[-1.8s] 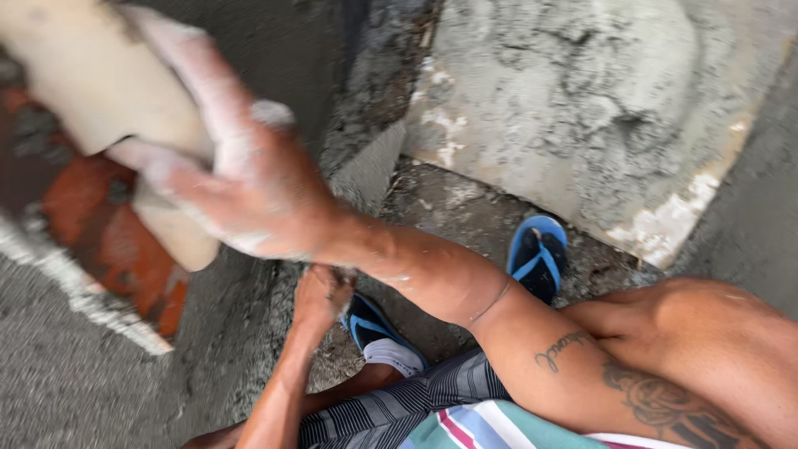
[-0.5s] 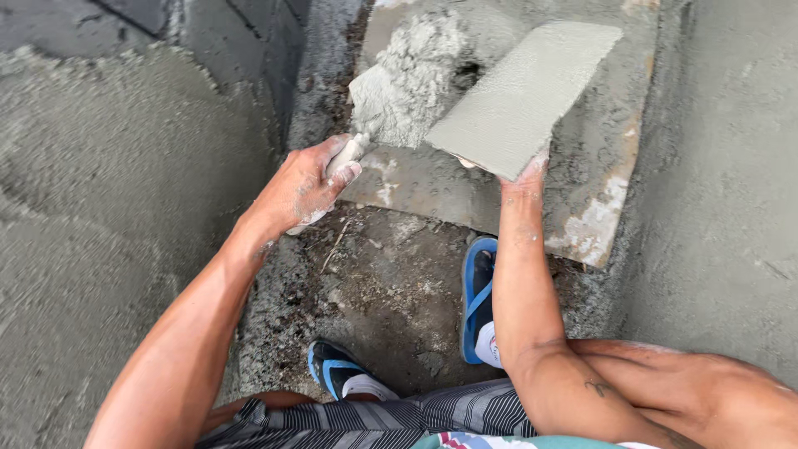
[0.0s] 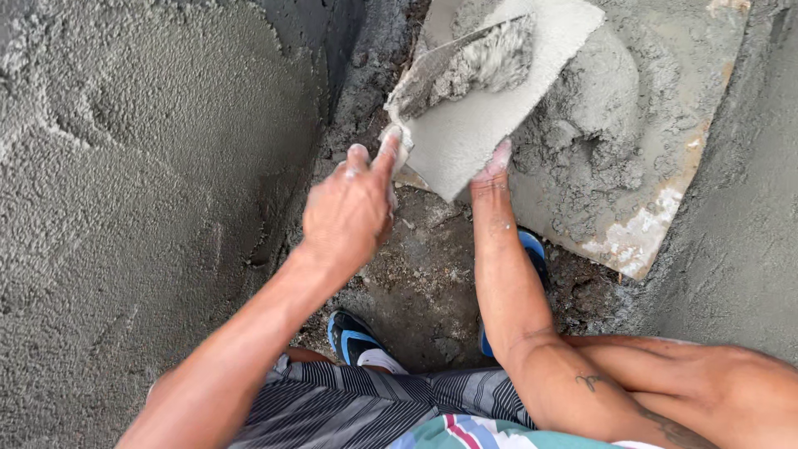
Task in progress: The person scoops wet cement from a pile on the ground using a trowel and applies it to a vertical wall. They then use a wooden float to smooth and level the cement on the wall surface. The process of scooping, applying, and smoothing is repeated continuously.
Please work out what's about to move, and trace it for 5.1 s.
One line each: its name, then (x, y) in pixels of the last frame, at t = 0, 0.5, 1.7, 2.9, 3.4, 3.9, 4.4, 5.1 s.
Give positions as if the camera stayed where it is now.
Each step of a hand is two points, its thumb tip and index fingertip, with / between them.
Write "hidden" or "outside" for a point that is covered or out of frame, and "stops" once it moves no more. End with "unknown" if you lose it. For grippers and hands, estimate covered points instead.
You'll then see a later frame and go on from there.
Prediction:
pointed steel trowel with pale handle: (430, 77) (374, 99) (340, 232) (343, 240) (363, 209) (341, 239) (353, 228) (363, 225)
orange plastering float with wooden handle: (493, 94) (449, 113) (168, 81) (173, 97) (183, 131) (230, 109) outside (70, 110)
left hand: (375, 184)/(388, 129) (317, 205)/(346, 156) (346, 306)/(328, 268) (346, 312)/(345, 309) (339, 311)/(339, 292) (349, 298)/(339, 300) (345, 293)/(345, 285) (349, 297)/(348, 279)
right hand: (501, 120)/(471, 101) (445, 126)/(408, 109) (190, 39)/(206, 46) (203, 86)/(210, 22) (240, 177)/(248, 123) (245, 123)/(267, 72) (144, 233)/(145, 160) (104, 81)/(104, 30)

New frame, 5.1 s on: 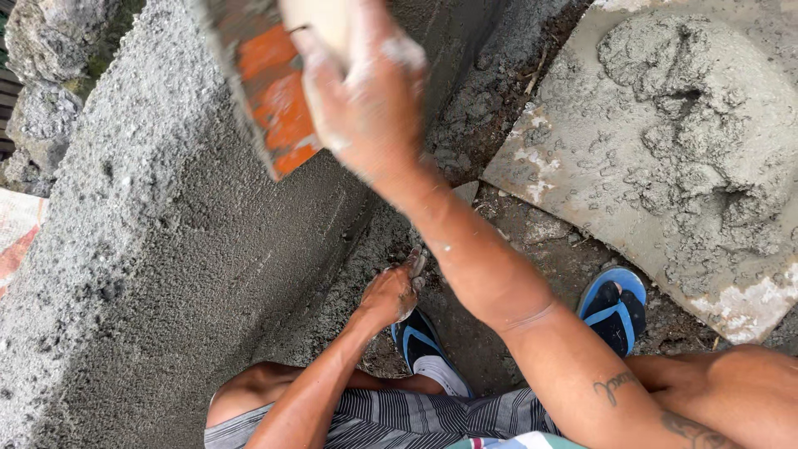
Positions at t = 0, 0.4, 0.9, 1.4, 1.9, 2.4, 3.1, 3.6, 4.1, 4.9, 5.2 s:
pointed steel trowel with pale handle: (439, 224) (457, 214) (572, 214) (674, 212) (716, 137) (580, 144) (471, 239) (490, 222) (463, 244) (461, 239) (446, 246)
orange plastering float with wooden handle: (274, 56) (204, 143) outside outside (681, 176) (711, 174) (437, 64) (247, 77) (451, 85) (235, 158) (444, 109)
left hand: (406, 291)/(408, 272) (407, 281)/(413, 251) (506, 233)/(516, 218) (593, 238)/(609, 211) (571, 220)/(623, 165) (504, 233)/(515, 194) (451, 309)/(444, 278) (445, 315)/(441, 289) (443, 312)/(438, 281) (423, 315)/(424, 298) (429, 309)/(423, 287)
right hand: (313, 35)/outside (296, 208)/(299, 155) outside outside (690, 208)/(682, 177) (637, 164)/(638, 135) (469, 26)/(480, 21) (307, 103)/(301, 66) (472, 76)/(502, 39) (330, 199)/(348, 154) (448, 120)/(477, 88)

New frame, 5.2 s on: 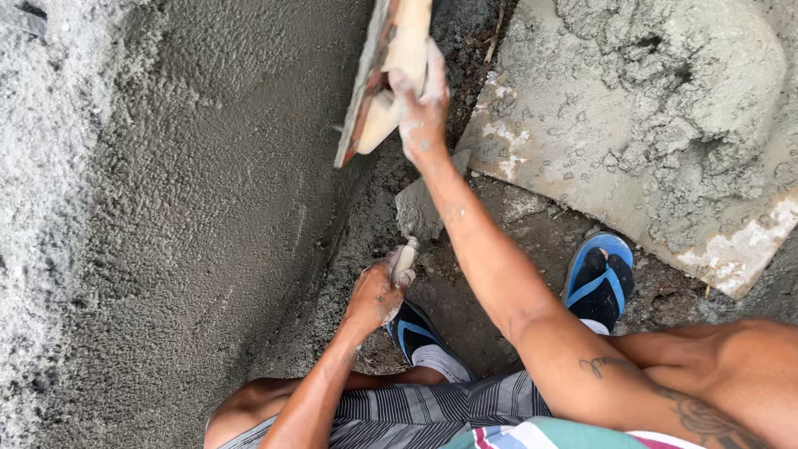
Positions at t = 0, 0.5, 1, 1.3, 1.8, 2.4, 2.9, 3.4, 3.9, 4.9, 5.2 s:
pointed steel trowel with pale handle: (418, 212) (433, 209) (493, 179) (552, 44) (664, 48) (640, 76) (487, 109) (388, 256) (399, 269) (397, 248) (407, 252)
orange plastering float with wooden handle: (384, 62) (231, 68) (393, 55) outside outside (629, 115) (561, 115) (460, 83) (440, 84) (442, 107) (431, 93)
left hand: (407, 279)/(399, 258) (412, 286)/(410, 262) (417, 260)/(422, 233) (488, 119)/(491, 91) (576, 116)/(598, 83) (529, 201)/(559, 137) (458, 215)/(456, 171) (398, 358)/(378, 320) (401, 358)/(383, 319) (396, 340)/(377, 306) (403, 335)/(385, 303)
right hand: (389, 74)/(417, 33) (291, 111)/(320, 51) (454, 127)/(498, 58) outside outside (643, 132)/(612, 106) (578, 132)/(538, 108) (468, 100)/(478, 76) (448, 89)/(462, 54) (440, 128)/(458, 99) (434, 105)/(446, 83)

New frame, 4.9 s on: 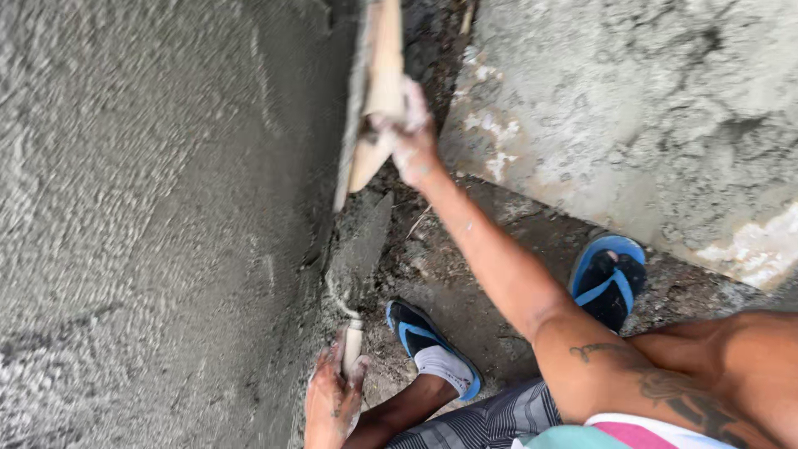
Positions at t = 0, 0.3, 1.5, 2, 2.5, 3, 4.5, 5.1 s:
pointed steel trowel with pale handle: (354, 259) (364, 263) (655, 137) (655, 105) (636, 59) (403, 80) (362, 268) (363, 263)
orange plastering float with wooden handle: (372, 94) (362, 74) outside outside (663, 78) (491, 67) (396, 84) (250, 105)
left hand: (365, 360)/(341, 326) (368, 357)/(348, 323) (583, 158)/(594, 123) (553, 173)/(544, 144) (485, 178)/(550, 115) (388, 225)/(373, 171) (332, 359)/(322, 328) (336, 351)/(324, 328)
right hand: (374, 120)/(390, 80) (368, 88)/(378, 59) outside outside (653, 117)/(610, 71) (510, 69)/(467, 54) (396, 117)/(405, 75) (286, 131)/(305, 57)

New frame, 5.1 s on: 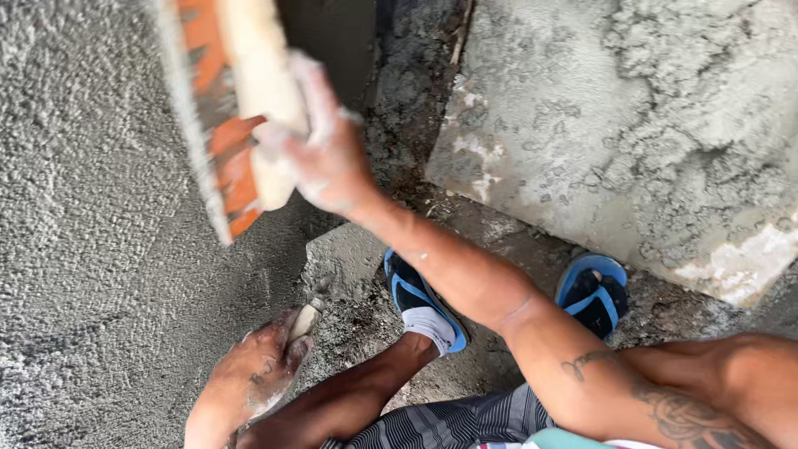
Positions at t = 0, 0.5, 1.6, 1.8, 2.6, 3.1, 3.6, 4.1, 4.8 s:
pointed steel trowel with pale handle: (339, 262) (451, 182) (683, 165) (594, 149) (361, 258) (372, 245) (378, 243) (365, 257) (373, 247)
orange plastering float with wooden handle: (231, 100) (622, 145) (673, 173) (622, 168) (416, 66) (382, 61) (302, 64) (158, 121) (342, 73)
left hand: (307, 347)/(297, 324) (399, 249)/(391, 223) (515, 260)/(582, 207) (492, 262)/(516, 215) (376, 357)/(350, 333) (377, 347)/(356, 318) (383, 342)/(361, 314) (374, 327)/(356, 302) (373, 321)/(361, 300)
right hand: (264, 127)/(287, 58) (701, 140)/(743, 113) (658, 212)/(633, 163) (610, 190)/(592, 143) (419, 81)/(427, 46) (393, 62)/(405, 4) (325, 36)/outside (250, 131)/(265, 35) (349, 93)/(361, 58)

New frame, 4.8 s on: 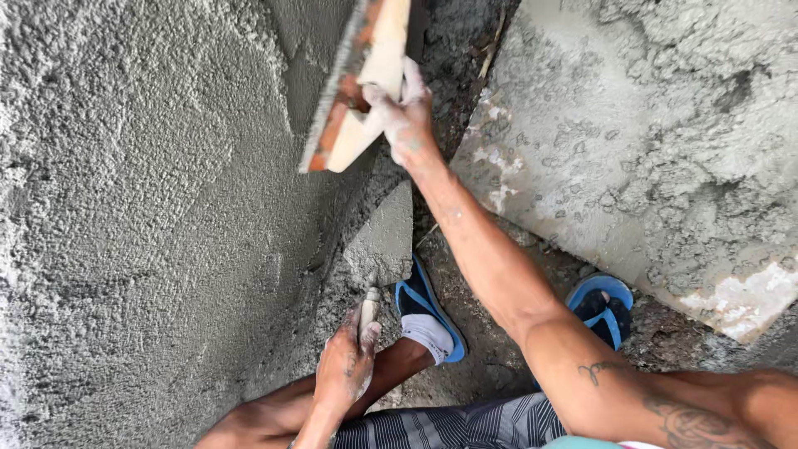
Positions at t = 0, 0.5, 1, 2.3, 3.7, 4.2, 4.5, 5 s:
pointed steel trowel with pale handle: (379, 249) (445, 230) (619, 219) (783, 194) (425, 290) (437, 286) (444, 289) (471, 278)
orange plastering float with wooden handle: (359, 69) (236, 198) outside (705, 150) (334, 152) (449, 90) (427, 107) (260, 166)
left hand: (373, 325)/(362, 303) (404, 335)/(393, 319) (536, 257)/(537, 226) (550, 256)/(630, 222) (398, 363)/(389, 329) (403, 374)/(390, 343) (407, 374)/(399, 332) (412, 375)/(401, 356)
right hand: (364, 90)/(379, 55) (241, 172)/(278, 68) outside (678, 155)/(663, 124) (386, 205)/(401, 149) (453, 109)/(469, 79) (432, 119)/(441, 75) (308, 214)/(332, 144)

